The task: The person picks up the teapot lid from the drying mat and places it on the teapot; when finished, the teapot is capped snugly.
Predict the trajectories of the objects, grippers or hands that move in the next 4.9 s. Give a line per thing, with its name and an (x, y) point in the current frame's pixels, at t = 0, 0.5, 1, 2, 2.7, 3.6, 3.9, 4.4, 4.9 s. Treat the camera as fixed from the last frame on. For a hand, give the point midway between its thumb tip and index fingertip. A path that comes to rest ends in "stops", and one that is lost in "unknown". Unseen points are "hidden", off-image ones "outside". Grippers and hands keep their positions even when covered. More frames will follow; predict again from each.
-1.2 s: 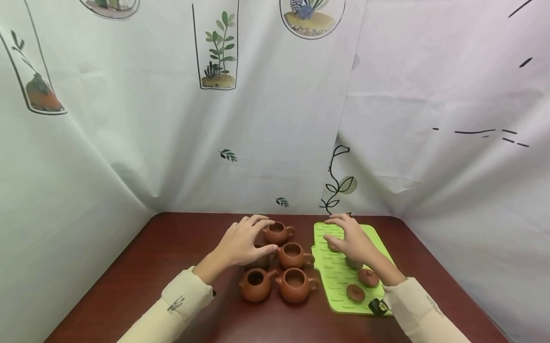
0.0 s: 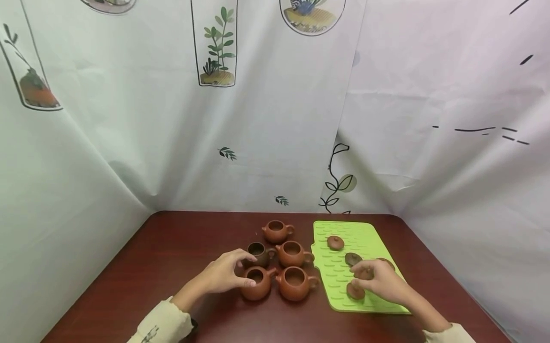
reddish-brown clay teapot lid: (355, 292) (355, 292) (354, 291) (337, 278) (312, 270) (283, 268) (274, 269) (265, 270) (259, 272)
right hand: (349, 281) (351, 291) (351, 293) (335, 280) (311, 273) (280, 271) (270, 273) (263, 274) (256, 275)

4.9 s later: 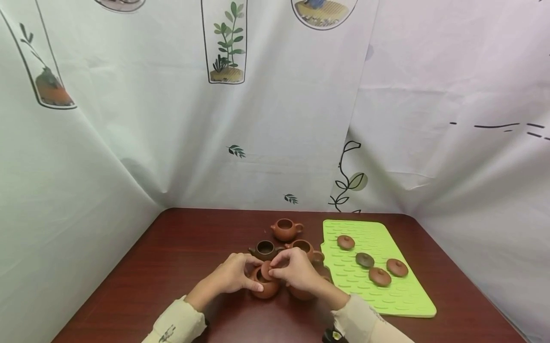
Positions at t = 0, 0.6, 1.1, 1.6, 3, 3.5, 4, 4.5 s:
left hand: (261, 281) (262, 281) (262, 281) (262, 281) (292, 275) (297, 281) stops
right hand: (265, 274) (261, 276) (259, 277) (259, 277) (312, 273) (336, 270) (359, 270) (373, 271)

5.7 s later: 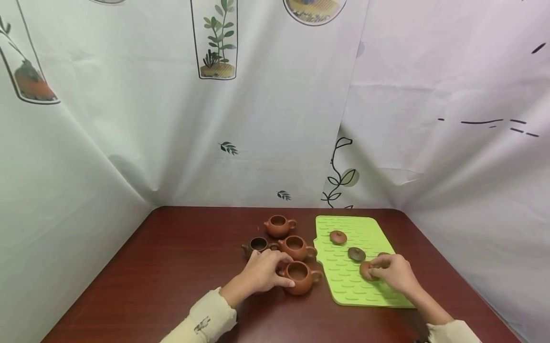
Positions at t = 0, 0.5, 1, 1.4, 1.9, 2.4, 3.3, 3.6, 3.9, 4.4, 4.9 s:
reddish-brown clay teapot lid: (369, 271) (358, 270) (345, 270) (337, 270) (326, 269) (316, 268) (299, 267) stops
right hand: (369, 272) (358, 272) (346, 272) (337, 273) (327, 271) (317, 270) (299, 269) (297, 270) stops

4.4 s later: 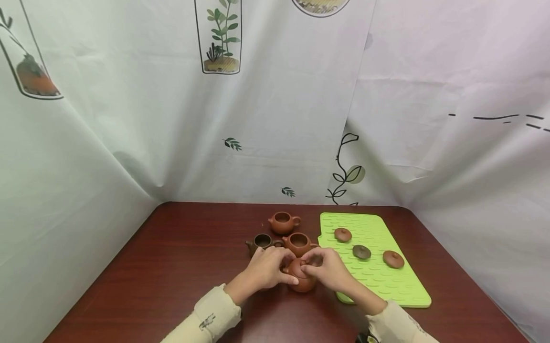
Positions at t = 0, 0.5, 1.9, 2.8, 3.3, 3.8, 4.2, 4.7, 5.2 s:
left hand: (294, 275) (294, 276) (265, 241) (256, 246) stops
right hand: (297, 269) (298, 270) (333, 254) (352, 252) (356, 250) (360, 251) (360, 251) (359, 252) (354, 249)

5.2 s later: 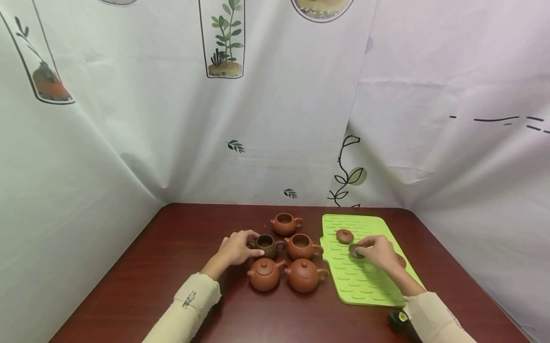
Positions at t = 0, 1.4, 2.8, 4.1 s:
dark olive-brown clay teapot lid: (357, 251) (328, 242) (305, 238) (279, 238)
right hand: (355, 250) (326, 242) (305, 238) (277, 239)

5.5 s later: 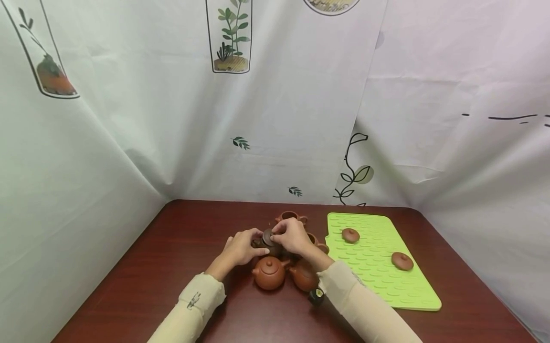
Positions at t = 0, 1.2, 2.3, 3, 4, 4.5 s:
left hand: (262, 245) (263, 245) (287, 237) (299, 242) stops
right hand: (267, 238) (265, 238) (299, 234) (328, 241) (372, 246) (391, 251)

